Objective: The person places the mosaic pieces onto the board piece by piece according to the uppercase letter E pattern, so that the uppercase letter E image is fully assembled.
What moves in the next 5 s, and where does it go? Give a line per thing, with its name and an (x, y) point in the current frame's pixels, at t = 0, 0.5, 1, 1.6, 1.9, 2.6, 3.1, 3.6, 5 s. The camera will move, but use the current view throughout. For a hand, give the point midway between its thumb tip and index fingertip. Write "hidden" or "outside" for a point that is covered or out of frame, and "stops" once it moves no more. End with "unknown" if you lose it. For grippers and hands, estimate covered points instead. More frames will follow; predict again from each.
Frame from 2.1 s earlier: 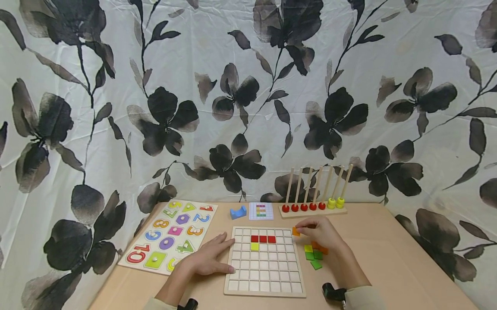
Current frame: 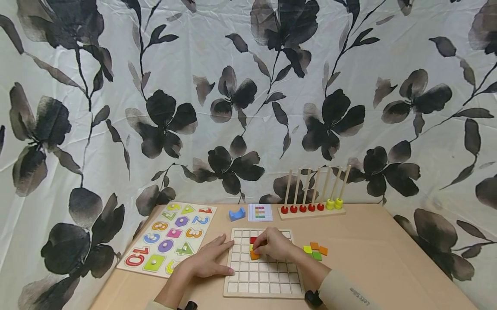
right hand: (252, 253) (251, 256) (251, 258) (253, 246) (262, 237) (284, 226) (298, 225) (306, 234) (312, 248)

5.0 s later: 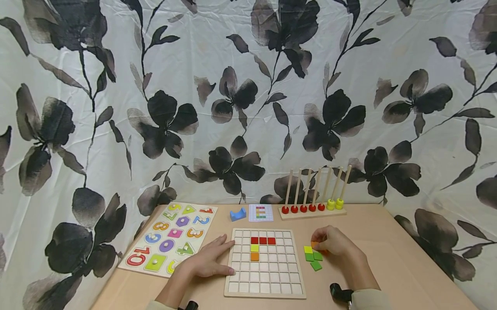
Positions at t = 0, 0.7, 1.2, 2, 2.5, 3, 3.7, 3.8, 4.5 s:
orange square tile: (315, 245) (309, 236) (290, 227) (271, 243) (266, 251) (263, 256) stops
right hand: (312, 248) (307, 232) (289, 228) (269, 245) (264, 253) (262, 260) (263, 260) (263, 258) (276, 235)

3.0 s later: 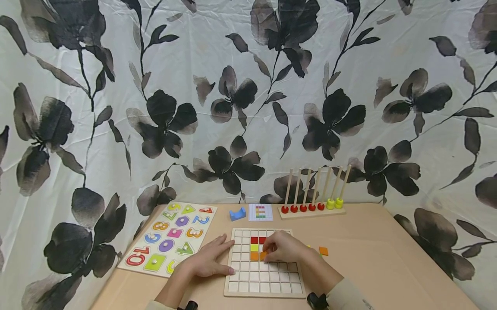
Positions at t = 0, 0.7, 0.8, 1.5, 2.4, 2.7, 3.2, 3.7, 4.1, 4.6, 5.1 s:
orange square tile: (323, 251) (323, 251) (323, 251) (323, 251) (323, 251) (323, 251) (322, 249) (321, 248) (321, 247) (319, 239) (301, 226)
right hand: (262, 259) (263, 259) (263, 257) (276, 235) (311, 237) (317, 244) (321, 252) (318, 250) (318, 251) (316, 240) (301, 227)

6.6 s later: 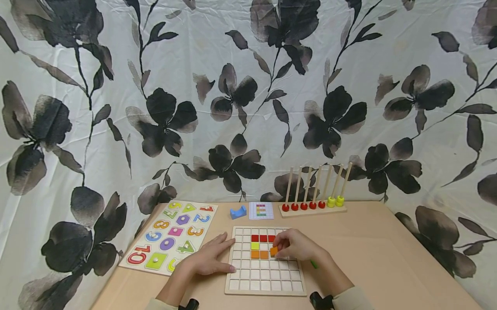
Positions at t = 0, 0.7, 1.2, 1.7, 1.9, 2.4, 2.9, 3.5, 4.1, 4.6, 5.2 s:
yellow square tile: (307, 247) (307, 247) (307, 247) (307, 247) (307, 247) (307, 247) (307, 247) (307, 247) (308, 245) (306, 245) (293, 237)
right hand: (274, 254) (273, 258) (273, 258) (277, 244) (282, 239) (294, 234) (302, 236) (308, 245) (308, 248) (307, 246) (293, 237)

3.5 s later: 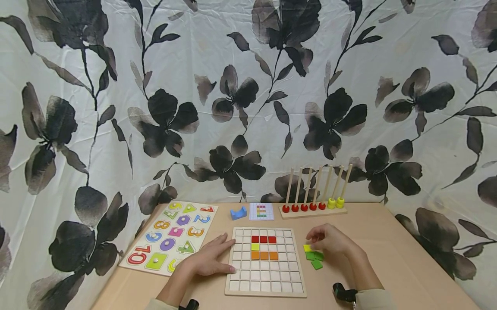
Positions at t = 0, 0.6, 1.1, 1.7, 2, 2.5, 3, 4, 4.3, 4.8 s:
yellow square tile: (308, 248) (308, 246) (307, 246) (293, 238) (287, 238) (271, 245) (257, 257) (255, 264) stops
right hand: (308, 246) (308, 249) (307, 247) (294, 238) (286, 239) (271, 245) (255, 258) (251, 265) (251, 267) (254, 255)

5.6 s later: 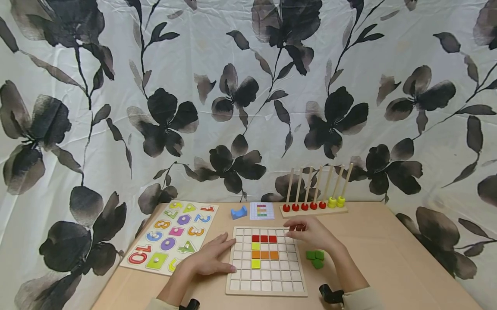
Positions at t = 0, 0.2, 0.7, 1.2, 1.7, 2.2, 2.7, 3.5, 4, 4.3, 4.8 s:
green square tile: (311, 255) (311, 255) (311, 255) (311, 253) (310, 250) (309, 247) (298, 228) (272, 238) (262, 259) (260, 268) (258, 270)
right hand: (284, 233) (290, 234) (303, 235) (307, 250) (307, 253) (306, 248) (297, 230) (272, 243) (260, 263) (258, 273) (257, 275)

